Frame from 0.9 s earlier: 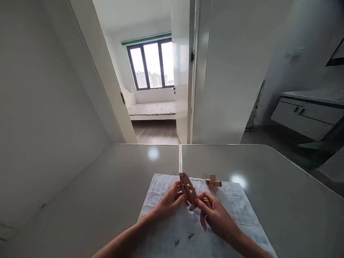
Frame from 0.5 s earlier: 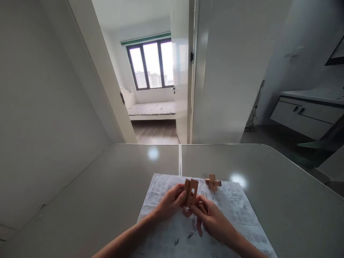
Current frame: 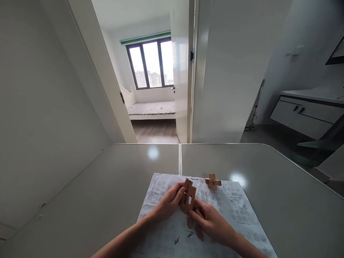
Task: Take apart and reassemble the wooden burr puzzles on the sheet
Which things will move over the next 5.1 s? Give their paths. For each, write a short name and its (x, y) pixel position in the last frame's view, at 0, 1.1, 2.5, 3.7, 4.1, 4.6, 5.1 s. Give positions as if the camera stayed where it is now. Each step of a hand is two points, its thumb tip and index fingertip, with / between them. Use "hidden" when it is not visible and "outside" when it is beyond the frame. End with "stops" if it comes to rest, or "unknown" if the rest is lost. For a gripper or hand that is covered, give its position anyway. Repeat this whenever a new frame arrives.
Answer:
flat wooden piece with oval slot: (190, 199) (186, 197) (188, 201) (188, 203) (187, 205) (164, 181) (157, 183)
flat wooden piece with notched slot: (198, 222) (209, 224) (204, 220) (195, 216) (183, 197) (171, 180) (167, 180)
left hand: (185, 188)/(190, 187) (187, 190)/(188, 186) (190, 195)/(190, 190) (191, 204)/(193, 192) (193, 212)/(196, 197) (173, 185)/(175, 176) (180, 197)/(190, 196)
right hand: (187, 210)/(188, 216) (199, 193)/(196, 205) (195, 195)/(195, 201) (199, 202)/(193, 197) (200, 203)/(194, 197) (199, 204)/(194, 198) (198, 202)/(194, 201)

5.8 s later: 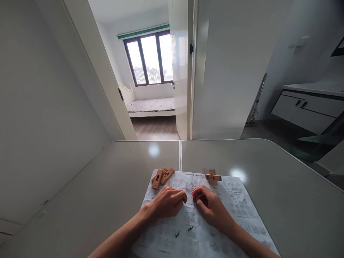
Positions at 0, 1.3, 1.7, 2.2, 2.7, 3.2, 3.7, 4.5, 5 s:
cross-shaped wooden burr puzzle: (213, 178) (213, 178) (213, 178) (213, 178) (211, 177) (203, 177) (189, 190) stops
left hand: (179, 199)/(185, 204) (178, 199)/(184, 205) (178, 199)/(184, 205) (178, 200)/(183, 205) (178, 200)/(183, 206) (178, 197)/(183, 202) (184, 198)/(194, 191) (189, 208)/(192, 182) (189, 208)/(193, 182)
right hand: (197, 198)/(193, 200) (197, 198)/(193, 201) (196, 196)/(193, 196) (199, 187)/(204, 173) (200, 184)/(206, 173) (199, 188)/(198, 182) (194, 204)/(194, 209) (197, 204)/(193, 196) (198, 201)/(195, 197)

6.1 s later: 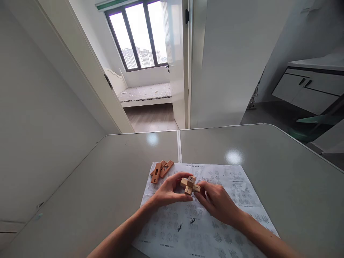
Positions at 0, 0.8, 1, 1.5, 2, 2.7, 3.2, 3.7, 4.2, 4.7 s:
cross-shaped wooden burr puzzle: (190, 185) (191, 193) (194, 199) (195, 199) (193, 196) (193, 195) (197, 207) (190, 193) stops
left hand: (193, 203)/(194, 177) (195, 215)/(195, 182) (196, 226)/(199, 189) (198, 226)/(198, 190) (201, 220)/(195, 189) (200, 217)/(196, 186) (199, 240)/(202, 196) (202, 210)/(198, 186) (202, 212)/(207, 194) (200, 212)/(200, 189)
right hand: (196, 193)/(201, 197) (195, 200)/(198, 207) (196, 209)/(202, 213) (196, 206)/(204, 212) (195, 204)/(202, 209) (195, 202)/(199, 210) (201, 214)/(201, 228) (194, 201)/(194, 209) (199, 197)/(204, 218) (199, 196)/(208, 221)

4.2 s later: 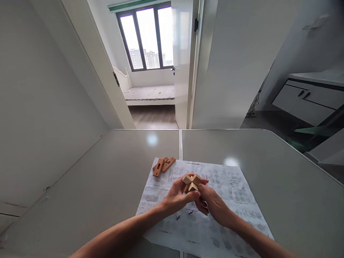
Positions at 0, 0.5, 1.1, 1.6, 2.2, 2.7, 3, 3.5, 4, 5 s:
cross-shaped wooden burr puzzle: (192, 183) (191, 182) (206, 193) (210, 210) (203, 175) (193, 183) (191, 186) (189, 194) (189, 188) (190, 190)
left hand: (201, 195)/(206, 184) (200, 195)/(200, 179) (214, 216)/(222, 184) (213, 223)/(238, 205) (204, 189)/(203, 164) (189, 189)/(185, 190) (192, 194)/(187, 194) (189, 203)/(192, 183) (194, 203)/(194, 182) (191, 199)/(196, 180)
right hand: (198, 185)/(202, 205) (199, 184)/(205, 207) (211, 193)/(219, 221) (205, 195)/(205, 217) (208, 174)/(208, 190) (201, 178)/(201, 200) (200, 182)/(204, 204) (195, 190)/(204, 200) (196, 188)/(201, 194) (196, 191)/(191, 186)

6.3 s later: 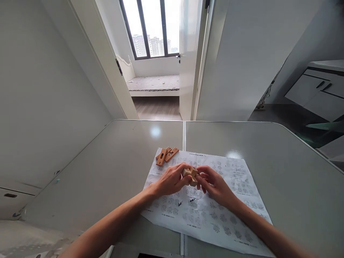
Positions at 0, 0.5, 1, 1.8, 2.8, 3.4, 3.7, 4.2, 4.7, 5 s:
cross-shaped wooden burr puzzle: (191, 176) (190, 178) (191, 177) (191, 177) (189, 178) (191, 180) (191, 179) (193, 187) (193, 192) (193, 188)
left hand: (189, 176)/(192, 171) (190, 178)/(193, 175) (191, 178)/(194, 175) (192, 178)/(194, 176) (195, 189)/(193, 169) (198, 194)/(194, 174) (197, 192)/(194, 174) (198, 202)/(202, 175) (198, 204)/(204, 186) (198, 202)/(201, 182)
right hand: (197, 177)/(195, 174) (197, 179)/(193, 173) (197, 179)/(194, 173) (196, 179)/(194, 172) (196, 181)/(192, 176) (196, 184)/(197, 189) (196, 183)/(196, 187) (196, 195)/(201, 196) (193, 202)/(206, 205) (195, 197)/(206, 200)

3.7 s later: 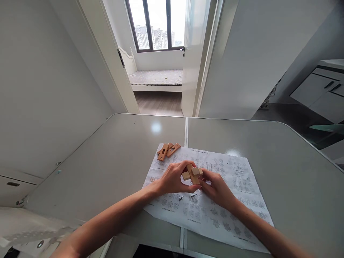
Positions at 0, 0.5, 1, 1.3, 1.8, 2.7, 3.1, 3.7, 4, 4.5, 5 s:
cross-shaped wooden burr puzzle: (192, 175) (194, 183) (194, 187) (194, 184) (196, 179) (196, 174) (196, 174) (196, 172) (196, 170) (195, 170) (195, 174)
left hand: (198, 187)/(196, 170) (199, 197)/(203, 171) (199, 199)/(205, 182) (200, 197)/(203, 178) (199, 186)/(203, 180) (197, 179)/(201, 171) (197, 178)/(202, 172) (199, 180)/(200, 166) (201, 183)/(200, 161) (201, 183)/(200, 162) (202, 182)/(200, 167)
right hand: (197, 178)/(197, 183) (197, 190)/(202, 191) (194, 198)/(207, 201) (195, 193)/(207, 195) (197, 184)/(204, 186) (198, 177)/(198, 175) (199, 175)/(199, 174) (200, 174)/(198, 171) (200, 173)/(198, 169) (200, 174)/(197, 169) (199, 175)/(196, 172)

